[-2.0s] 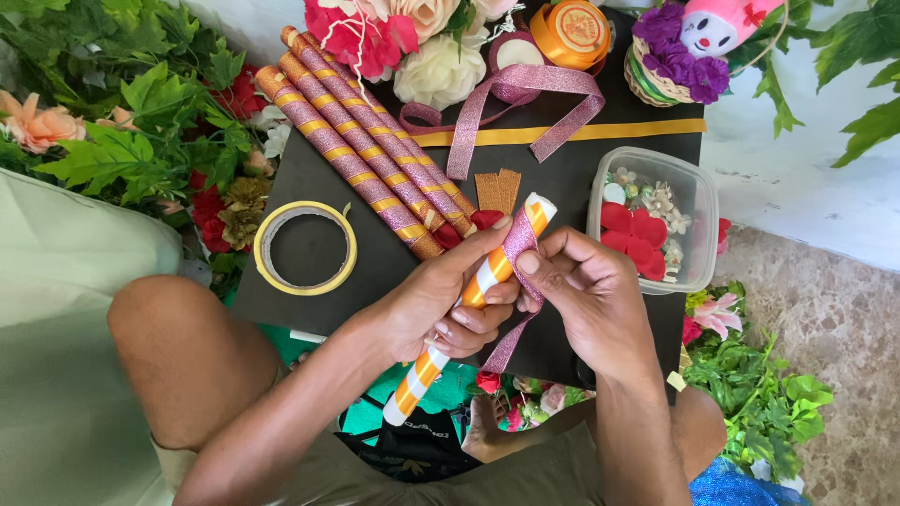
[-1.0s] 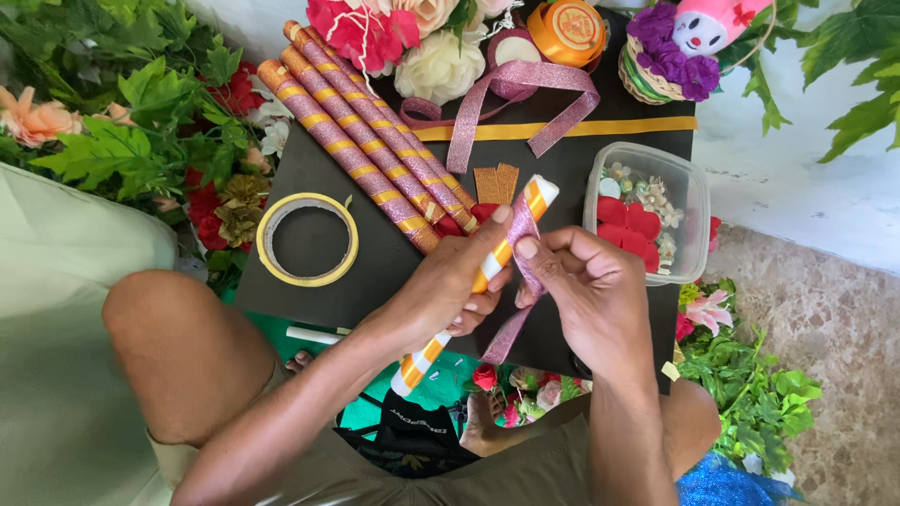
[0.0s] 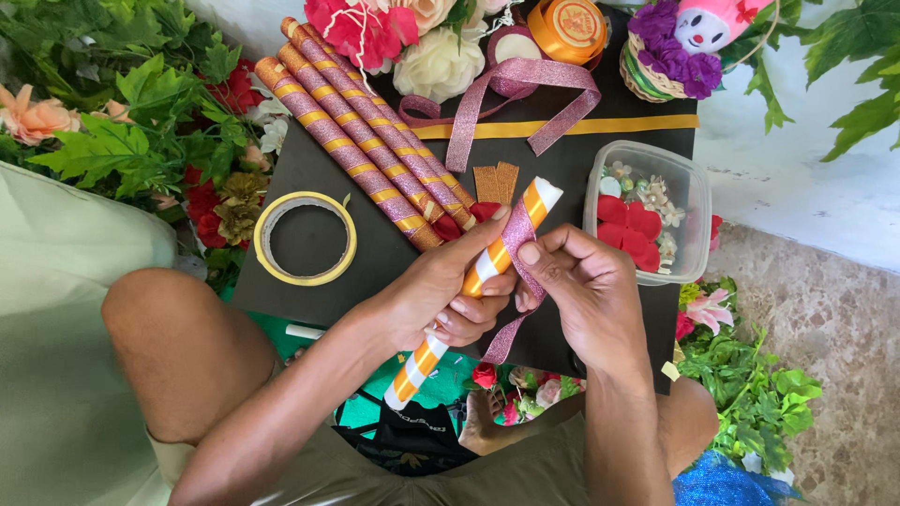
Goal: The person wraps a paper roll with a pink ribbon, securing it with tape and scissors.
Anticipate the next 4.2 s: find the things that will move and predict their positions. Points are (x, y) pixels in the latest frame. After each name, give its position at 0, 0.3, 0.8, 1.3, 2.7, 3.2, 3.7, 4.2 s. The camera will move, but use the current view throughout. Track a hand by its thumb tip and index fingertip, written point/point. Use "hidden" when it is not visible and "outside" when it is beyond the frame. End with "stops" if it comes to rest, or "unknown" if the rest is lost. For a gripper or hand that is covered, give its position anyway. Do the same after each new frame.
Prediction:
white paper roll with orange stripes: (471, 292) (474, 293) (481, 290) (481, 278) (479, 290) (490, 275) stops
left hand: (504, 204)/(489, 287) (504, 205)/(489, 287) (516, 208)/(513, 296) (514, 216)/(501, 287) (507, 208)/(490, 289) (521, 222)/(507, 295) (508, 202)/(496, 279) (507, 201)/(492, 278)

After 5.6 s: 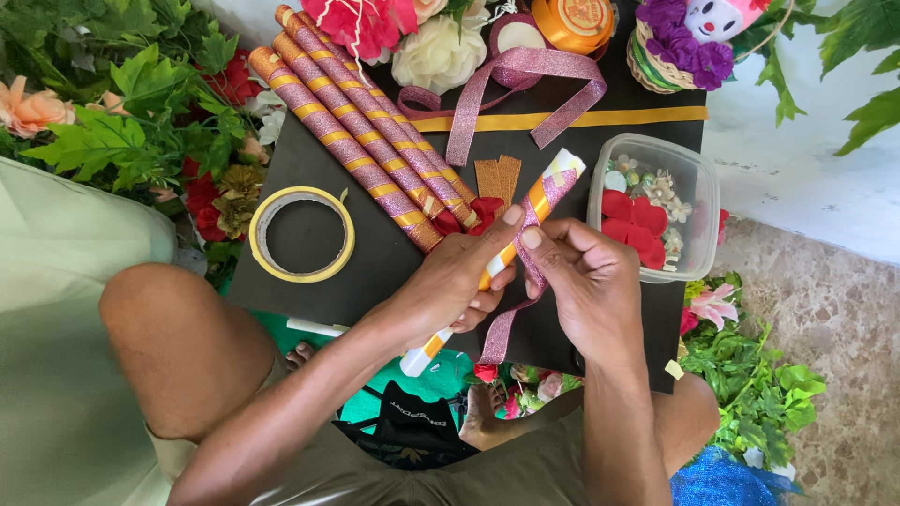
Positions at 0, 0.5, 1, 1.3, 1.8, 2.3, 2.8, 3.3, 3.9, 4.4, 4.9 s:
white paper roll with orange stripes: (491, 263) (485, 260) (488, 267) (488, 271) (497, 262) (486, 249) (486, 255) (489, 263) (503, 255) (493, 244) (492, 250)
pink glitter ribbon strip: (529, 260) (523, 259) (524, 265) (524, 266) (525, 262) (517, 253) (514, 254) (516, 259) (525, 255) (515, 248) (511, 248)
left hand: (516, 211)/(502, 287) (504, 195)/(489, 275) (509, 200)/(488, 280) (508, 202)/(490, 284) (518, 207)/(517, 299) (504, 192)/(492, 275) (500, 191)/(486, 276) (501, 197)/(481, 283) (523, 215)/(510, 295) (506, 195)/(495, 276) (504, 195)/(491, 275)
right hand: (524, 236)/(516, 241) (522, 240)/(521, 255) (521, 244)/(524, 261) (522, 246)/(521, 245) (527, 245)/(517, 249) (521, 242)/(518, 248) (520, 243)/(517, 258) (519, 249)/(521, 248) (524, 244)/(516, 253) (519, 244)/(516, 259) (519, 245)/(518, 260)

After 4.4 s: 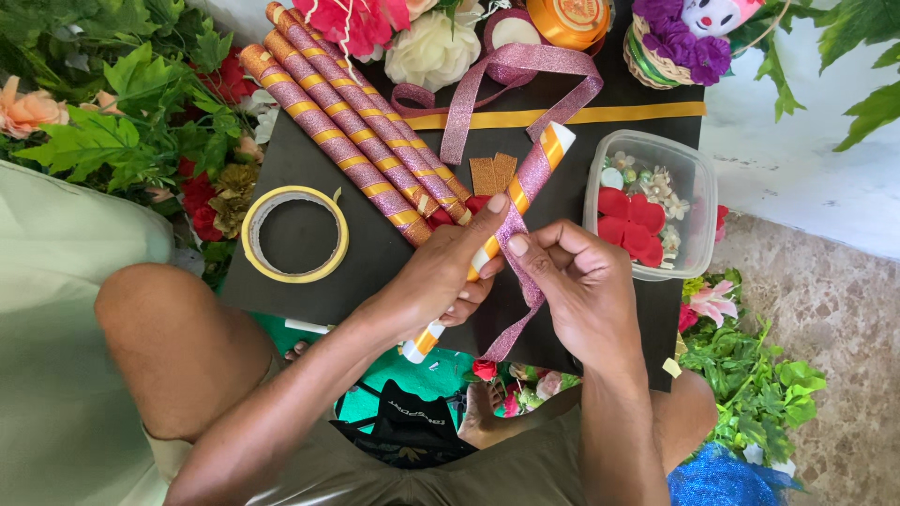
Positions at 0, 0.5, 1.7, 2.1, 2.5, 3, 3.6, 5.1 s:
white paper roll with orange stripes: (488, 242) (487, 248) (503, 243) (492, 229) (489, 232) (494, 244) (507, 240) (501, 233)
left hand: (501, 192)/(490, 274) (499, 192)/(487, 273) (510, 201)/(500, 284) (497, 185)/(488, 269) (490, 183)/(481, 269) (496, 191)/(479, 278) (508, 200)/(504, 287) (499, 194)/(480, 276)
right hand: (515, 242)/(512, 257) (515, 243)/(514, 258) (519, 239)/(514, 241) (513, 240)/(510, 243) (514, 241)/(511, 251) (512, 250)/(514, 238) (517, 246)/(512, 245) (517, 242)/(515, 256)

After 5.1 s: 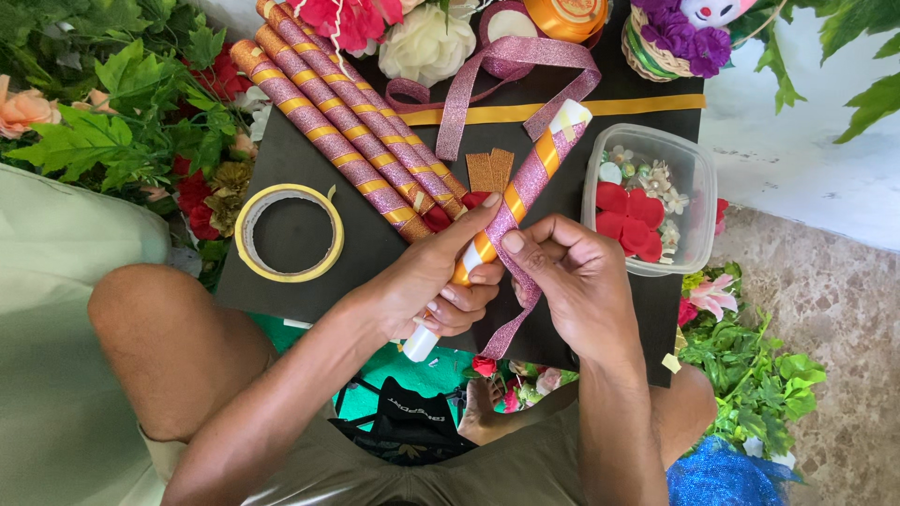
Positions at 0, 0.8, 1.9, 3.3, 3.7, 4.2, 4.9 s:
white paper roll with orange stripes: (496, 231) (508, 223) (501, 219) (516, 216) (508, 207) (507, 215) (521, 214)
left hand: (494, 191)/(476, 275) (505, 200)/(503, 286) (496, 188)/(485, 273) (505, 205)/(494, 281) (494, 192)/(491, 272) (496, 192)/(487, 276) (507, 194)/(507, 282)

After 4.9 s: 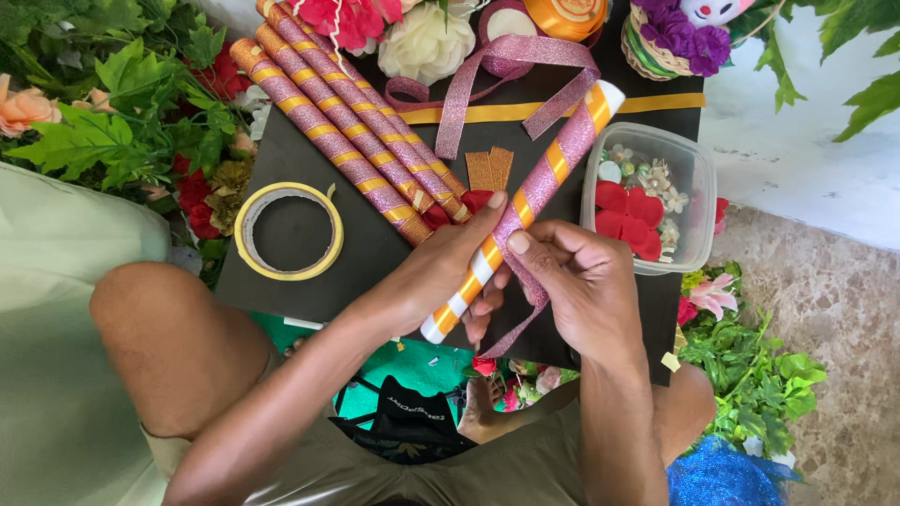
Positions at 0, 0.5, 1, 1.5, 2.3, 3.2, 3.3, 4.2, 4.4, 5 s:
white paper roll with orange stripes: (520, 212) (521, 203) (510, 196) (514, 207) (516, 193) (508, 196) (509, 197) (528, 201) (527, 199) (522, 187)
left hand: (506, 192)/(506, 280) (507, 203)/(491, 279) (494, 186)/(485, 269) (495, 192)/(478, 277) (500, 194)/(490, 271) (491, 184)/(476, 268) (492, 184)/(475, 268) (496, 193)/(506, 287) (505, 212)/(495, 284) (503, 196)/(487, 268)
right hand: (506, 237)/(495, 242) (511, 237)/(507, 243) (510, 238)/(509, 255) (500, 236)/(494, 231) (505, 236)/(505, 242) (504, 240)/(506, 256) (503, 240)/(505, 256) (492, 241)/(491, 242) (493, 236)/(490, 238) (511, 239)/(507, 249)

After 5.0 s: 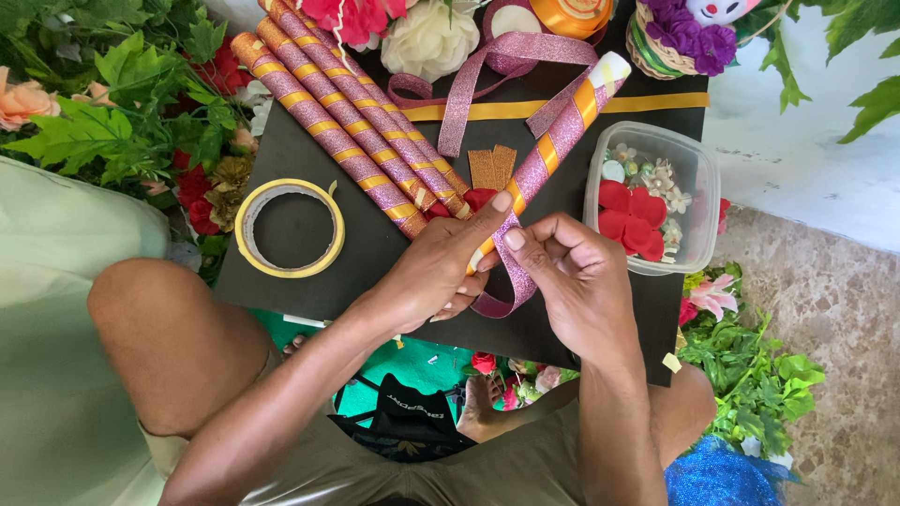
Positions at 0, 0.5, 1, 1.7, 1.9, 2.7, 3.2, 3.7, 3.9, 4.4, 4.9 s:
white paper roll with orange stripes: (526, 186) (524, 192) (564, 209) (507, 253) (501, 255) (514, 248) (450, 165) (466, 172) (470, 176) (471, 178) (447, 192)
pink glitter ribbon strip: (510, 221) (510, 223) (529, 257) (503, 280) (496, 279) (511, 282) (481, 208) (499, 219) (498, 215) (500, 213) (472, 212)
left hand: (507, 195)/(490, 267) (499, 195)/(487, 267) (532, 228)/(516, 311) (514, 310)/(498, 296) (510, 304)/(482, 302) (526, 308)/(508, 303) (479, 203)/(476, 200) (514, 217)/(504, 220) (507, 218)/(503, 218) (505, 221)/(506, 213) (498, 198)/(501, 205)
right hand: (514, 238)/(510, 248) (510, 239)/(511, 254) (526, 267)/(521, 247) (494, 315)/(486, 301) (490, 313)/(477, 298) (514, 321)/(510, 311) (536, 244)/(459, 247) (499, 246)/(522, 208) (515, 234)/(527, 207) (514, 227)/(524, 205) (498, 232)/(508, 213)

